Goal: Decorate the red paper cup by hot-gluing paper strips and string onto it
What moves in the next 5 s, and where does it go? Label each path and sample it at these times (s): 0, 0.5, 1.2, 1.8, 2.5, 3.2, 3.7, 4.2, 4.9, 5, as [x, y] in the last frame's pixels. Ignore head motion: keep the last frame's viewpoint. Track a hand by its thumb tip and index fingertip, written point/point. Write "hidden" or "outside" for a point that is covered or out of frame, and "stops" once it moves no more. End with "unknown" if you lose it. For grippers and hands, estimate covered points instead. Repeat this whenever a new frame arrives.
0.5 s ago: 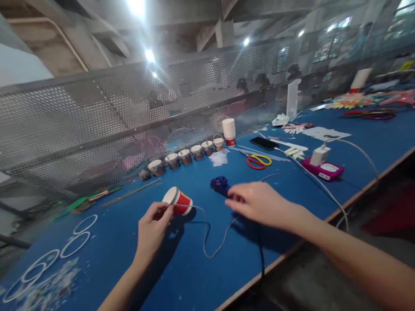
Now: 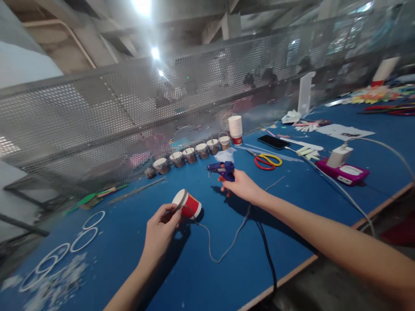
red paper cup: [188, 205] [189, 210] [188, 211] [188, 210] [192, 213] [193, 213] [193, 214] [193, 214] [187, 208] [186, 207]
blue hot glue gun: [224, 170] [210, 210] [210, 217] [211, 215] [214, 211] [216, 210] [215, 212] [215, 210] [229, 189] [232, 196]
long gray string: [224, 256] [221, 259] [221, 259] [221, 257] [223, 255] [223, 255] [223, 255] [223, 255] [234, 241] [234, 241]
left hand: [182, 209]/[179, 211] [185, 211]/[184, 215] [185, 213]/[185, 216] [185, 213]/[185, 218] [184, 214]/[187, 216] [182, 214]/[186, 218] [183, 214]/[187, 218] [183, 214]/[186, 217] [180, 210]/[181, 210] [179, 210]/[181, 210]
right hand: [224, 185]/[219, 184] [207, 219]/[211, 222] [208, 223]/[217, 229] [210, 222]/[219, 227] [211, 220]/[223, 226] [211, 218]/[222, 225] [212, 219]/[222, 226] [212, 219]/[223, 225] [225, 188]/[233, 191] [229, 182]/[235, 182]

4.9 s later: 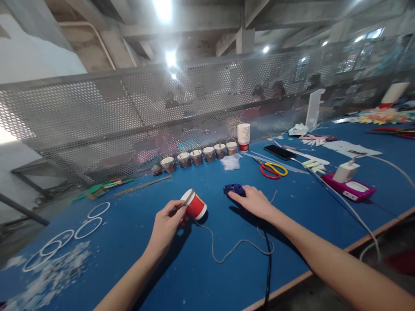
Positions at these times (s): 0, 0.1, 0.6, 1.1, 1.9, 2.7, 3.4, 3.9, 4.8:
red paper cup: [195, 206] [194, 204] [196, 208] [198, 214] [199, 216] [197, 212] [201, 217] [201, 218] [196, 211]
long gray string: [239, 243] [239, 243] [229, 256] [229, 254] [234, 248] [232, 251] [229, 254] [230, 253] [238, 243]
left hand: [188, 206]/[188, 208] [188, 207]/[188, 207] [191, 209]/[192, 213] [194, 213]/[197, 216] [190, 212]/[194, 218] [193, 215]/[197, 216] [196, 216]/[198, 221] [194, 216]/[198, 217] [193, 211]/[196, 214]
right hand: [231, 191]/[239, 195] [237, 185]/[242, 186] [195, 213]/[201, 214] [205, 207]/[205, 214] [211, 202]/[205, 202] [207, 206]/[202, 206] [207, 212]/[208, 219] [208, 207]/[209, 213] [214, 209]/[213, 210]

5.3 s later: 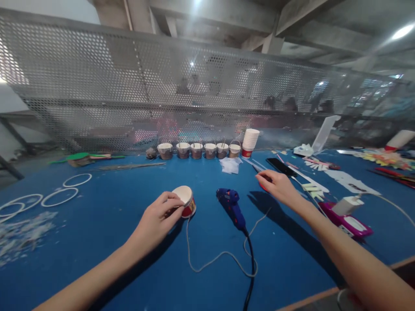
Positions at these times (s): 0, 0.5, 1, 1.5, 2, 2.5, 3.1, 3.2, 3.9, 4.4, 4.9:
red paper cup: [185, 202] [192, 195] [192, 193] [200, 204] [200, 205] [200, 205] [211, 209] [211, 210] [200, 200] [199, 202] [201, 204]
blue hot glue gun: [231, 206] [231, 206] [239, 200] [232, 199] [241, 192] [236, 209] [234, 211] [232, 214] [233, 218] [229, 219] [229, 224]
long gray string: [222, 253] [223, 249] [225, 249] [226, 251] [238, 264] [239, 271] [243, 268] [242, 267] [236, 266] stops
left hand: [183, 206]/[187, 210] [191, 197]/[190, 202] [188, 198]/[188, 202] [195, 206]/[195, 209] [196, 209]/[198, 212] [197, 207]/[198, 211] [215, 212]/[212, 217] [213, 211]/[211, 217] [196, 207]/[197, 208] [197, 208]/[197, 210] [198, 209]/[198, 212]
right hand: [256, 177]/[255, 181] [254, 185]/[251, 182] [235, 208]/[232, 200] [226, 210]/[229, 202] [234, 207]/[231, 206] [224, 217]/[229, 221] [222, 221]/[224, 217] [221, 226]/[223, 221] [221, 225]/[230, 232] [220, 226]/[225, 231] [221, 228]/[227, 235]

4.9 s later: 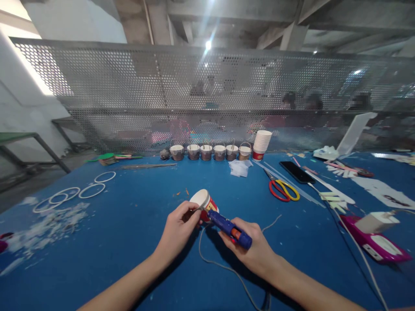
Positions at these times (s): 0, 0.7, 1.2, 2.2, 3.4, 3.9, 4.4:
red paper cup: [205, 206] [207, 211] [206, 214] [205, 215] [206, 206] [205, 208] [207, 211]
blue hot glue gun: [230, 229] [237, 223] [236, 226] [247, 194] [245, 201] stops
right hand: [223, 232]/[229, 239] [227, 227]/[238, 237] [226, 229]/[238, 240] [237, 196]/[239, 206] outside unknown

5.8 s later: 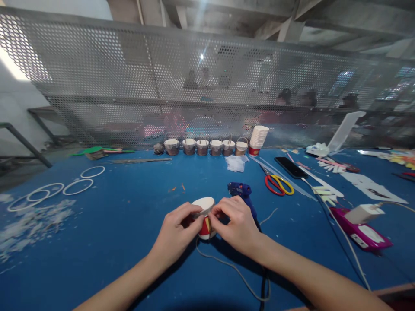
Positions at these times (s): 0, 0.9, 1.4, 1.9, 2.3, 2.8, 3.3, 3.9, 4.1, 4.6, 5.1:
red paper cup: [206, 218] [206, 223] [206, 226] [203, 231] [205, 209] [202, 210] [208, 215] [203, 208] [199, 200] [201, 199] [209, 203]
left hand: [202, 216]/[205, 221] [205, 215]/[208, 213] [203, 219]/[207, 225] [200, 218]/[203, 227] [199, 216]/[207, 209] [198, 212]/[198, 216] [205, 215]/[204, 221] [197, 206]/[194, 210] [193, 203]/[192, 203] [197, 202]/[194, 203] [205, 206]/[201, 207]
right hand: [213, 211]/[215, 222] [212, 214]/[214, 220] [217, 210]/[218, 220] [214, 215]/[210, 211] [213, 214]/[209, 217] [223, 206]/[216, 202] [211, 212]/[212, 219] [245, 187]/[241, 188] [249, 185]/[250, 179] [239, 199]/[236, 197] [225, 214]/[228, 212]

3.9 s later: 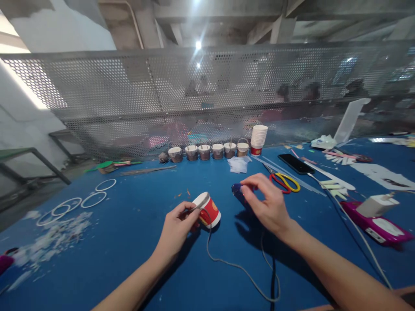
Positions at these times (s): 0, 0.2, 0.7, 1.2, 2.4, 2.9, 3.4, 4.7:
red paper cup: [207, 211] [203, 204] [205, 202] [212, 205] [205, 201] [206, 201] [207, 202] [207, 208]
blue hot glue gun: [241, 196] [241, 196] [245, 193] [240, 201] [234, 216] [229, 221] [229, 222] [236, 214]
right hand: [244, 187]/[241, 189] [250, 185]/[251, 179] [243, 200]/[241, 198] [228, 215]/[231, 213] [225, 224]/[237, 232] [223, 228]/[234, 237] [223, 228]/[235, 236] [226, 222]/[234, 232]

